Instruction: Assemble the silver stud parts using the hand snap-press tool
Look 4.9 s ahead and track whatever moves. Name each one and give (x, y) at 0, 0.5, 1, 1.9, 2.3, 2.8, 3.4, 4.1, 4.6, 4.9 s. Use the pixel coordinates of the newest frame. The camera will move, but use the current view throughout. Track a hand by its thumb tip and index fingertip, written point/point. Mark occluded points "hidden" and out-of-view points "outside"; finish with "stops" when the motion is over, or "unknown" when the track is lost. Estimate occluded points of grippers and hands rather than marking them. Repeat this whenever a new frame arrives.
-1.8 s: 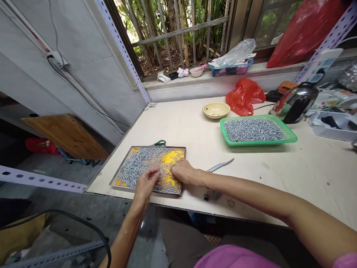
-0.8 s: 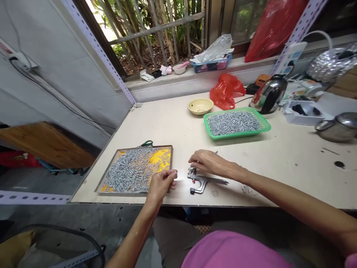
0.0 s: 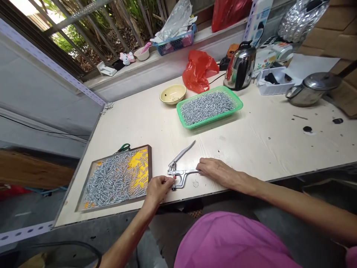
silver hand snap-press pliers: (182, 172) (183, 174) (183, 178) (184, 179) (190, 173) (189, 169) (181, 172) (178, 180) (179, 179) (179, 176)
small silver stud: (174, 179) (175, 184) (177, 189) (177, 191) hidden hidden hidden hidden hidden hidden
left hand: (175, 178)/(171, 186) (180, 183)/(174, 191) (183, 188)/(175, 196) (181, 189)/(174, 198) (192, 180)/(189, 164) (189, 171)/(188, 170) (197, 181)/(204, 177) (135, 181)/(139, 177) (138, 168)/(141, 170) (156, 175)/(155, 179)
right hand: (201, 171)/(202, 174) (204, 173)/(204, 179) (198, 183)/(185, 155) (197, 182)/(195, 164) (198, 180)/(196, 166) (193, 169)/(194, 167) (194, 152)/(195, 152) (163, 180)/(163, 181) (190, 126)/(190, 126) (189, 181)/(191, 180)

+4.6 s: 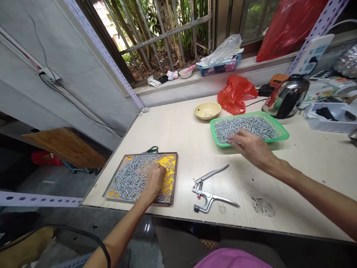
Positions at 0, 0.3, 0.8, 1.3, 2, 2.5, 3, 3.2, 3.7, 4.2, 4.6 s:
silver hand snap-press pliers: (208, 194) (207, 191) (207, 189) (208, 191) (208, 193) (208, 192) (219, 187) (217, 182) (207, 187) (208, 178) (208, 189)
small silver stud: hidden (182, 184) (201, 199) (201, 199) (202, 204) hidden hidden hidden hidden hidden hidden
left hand: (164, 170)/(166, 173) (183, 183)/(181, 186) (204, 196)/(196, 201) (204, 200)/(196, 204) (207, 204)/(199, 208) (207, 199)/(202, 192) (219, 191)/(217, 185) (217, 185)/(214, 183) (234, 203)/(236, 191) (229, 209)/(235, 201) (189, 180)/(192, 178)
right hand: (229, 143)/(226, 142) (217, 200)/(218, 200) (219, 194)/(219, 195) (220, 193)/(219, 196) (220, 201)/(214, 170) (219, 199)/(221, 184) (224, 187)/(224, 187) (222, 182)/(223, 185) (223, 169)/(222, 169) (197, 198)/(201, 200) (207, 150)/(204, 152)

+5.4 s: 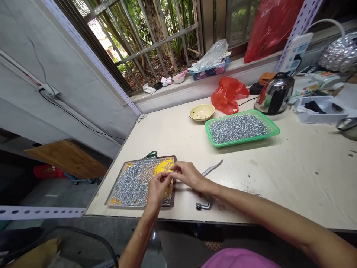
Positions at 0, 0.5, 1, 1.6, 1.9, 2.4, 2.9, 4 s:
silver hand snap-press pliers: (208, 188) (208, 188) (205, 188) (209, 188) (210, 191) (208, 192) (217, 189) (206, 186)
small silver stud: (171, 173) (164, 183) (195, 195) (201, 197) (201, 201) (201, 203) hidden hidden
left hand: (173, 175)/(171, 175) (167, 184)/(163, 183) (197, 193)/(193, 197) (204, 195)/(198, 202) (207, 199)/(200, 206) (207, 201)/(198, 210) (216, 197)/(215, 179) (226, 199)/(230, 189)
right hand: (171, 175)/(171, 172) (171, 175)/(170, 179) (207, 185)/(205, 184) (224, 192)/(225, 194) (224, 201)/(216, 177) (220, 197)/(218, 177) (224, 200)/(220, 183) (220, 168)/(220, 168)

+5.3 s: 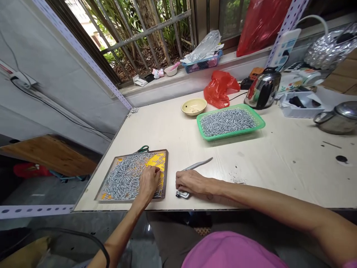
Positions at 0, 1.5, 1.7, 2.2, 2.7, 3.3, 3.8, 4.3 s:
silver hand snap-press pliers: (189, 183) (203, 173) (203, 173) (204, 174) (204, 174) (202, 175) (205, 174) (208, 173)
small silver stud: hidden (183, 184) (187, 179) (195, 179) (195, 182) (195, 184) hidden hidden
left hand: (159, 170)/(160, 172) (185, 184)/(182, 183) (191, 180)/(187, 181) (197, 177)/(192, 183) (198, 180)/(191, 187) (200, 182)/(191, 189) (206, 181)/(203, 167) (208, 176)/(206, 173)
right hand: (180, 189)/(181, 190) (197, 140)/(194, 142) (213, 125)/(209, 124) (217, 179)/(216, 178) (220, 177)/(218, 180) (214, 181)/(209, 159) (213, 182)/(211, 168) (212, 173)/(212, 172)

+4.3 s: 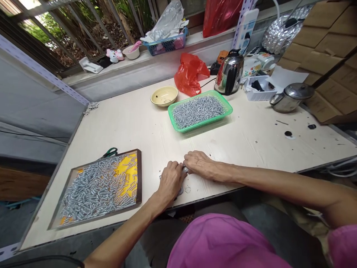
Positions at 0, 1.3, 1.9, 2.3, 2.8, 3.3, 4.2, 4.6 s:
silver hand snap-press pliers: (185, 169) (174, 178) stops
small silver stud: hidden hidden hidden (134, 179) (166, 187) (167, 190) (168, 193) hidden
left hand: (184, 172)/(183, 169) (193, 191)/(199, 179) (132, 179)/(136, 180) (137, 180)/(137, 184) (169, 186)/(164, 192) (171, 189)/(164, 193) (175, 193)/(164, 199) (171, 188)/(166, 191)
right hand: (188, 168)/(188, 167) (162, 194)/(165, 195) (190, 117)/(184, 111) (185, 172)/(183, 170) (193, 176)/(189, 181) (193, 177)/(190, 182) (187, 182)/(179, 160) (187, 179)/(181, 166)

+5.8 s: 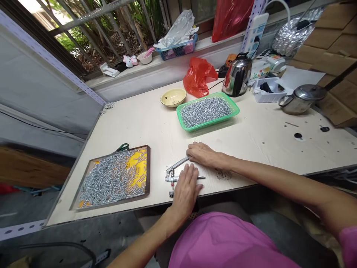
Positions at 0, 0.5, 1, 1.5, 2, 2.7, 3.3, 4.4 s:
silver hand snap-press pliers: (178, 174) (178, 180) (170, 181) (169, 179) (175, 177) (180, 172) stops
small silver stud: hidden hidden hidden hidden (163, 179) (174, 181) (174, 183) (176, 187)
left hand: (198, 184)/(199, 171) (207, 193)/(204, 180) (140, 176)/(142, 176) (140, 170)/(142, 173) (164, 179)/(162, 184) (176, 180)/(171, 185) (178, 181)/(172, 186) (179, 185)/(174, 188)
right hand: (191, 158)/(191, 157) (172, 180)/(174, 179) (165, 189)/(166, 191) (179, 133)/(173, 132) (188, 175)/(185, 170) (195, 168)/(196, 172) (196, 168)/(195, 172) (193, 177)/(179, 155)

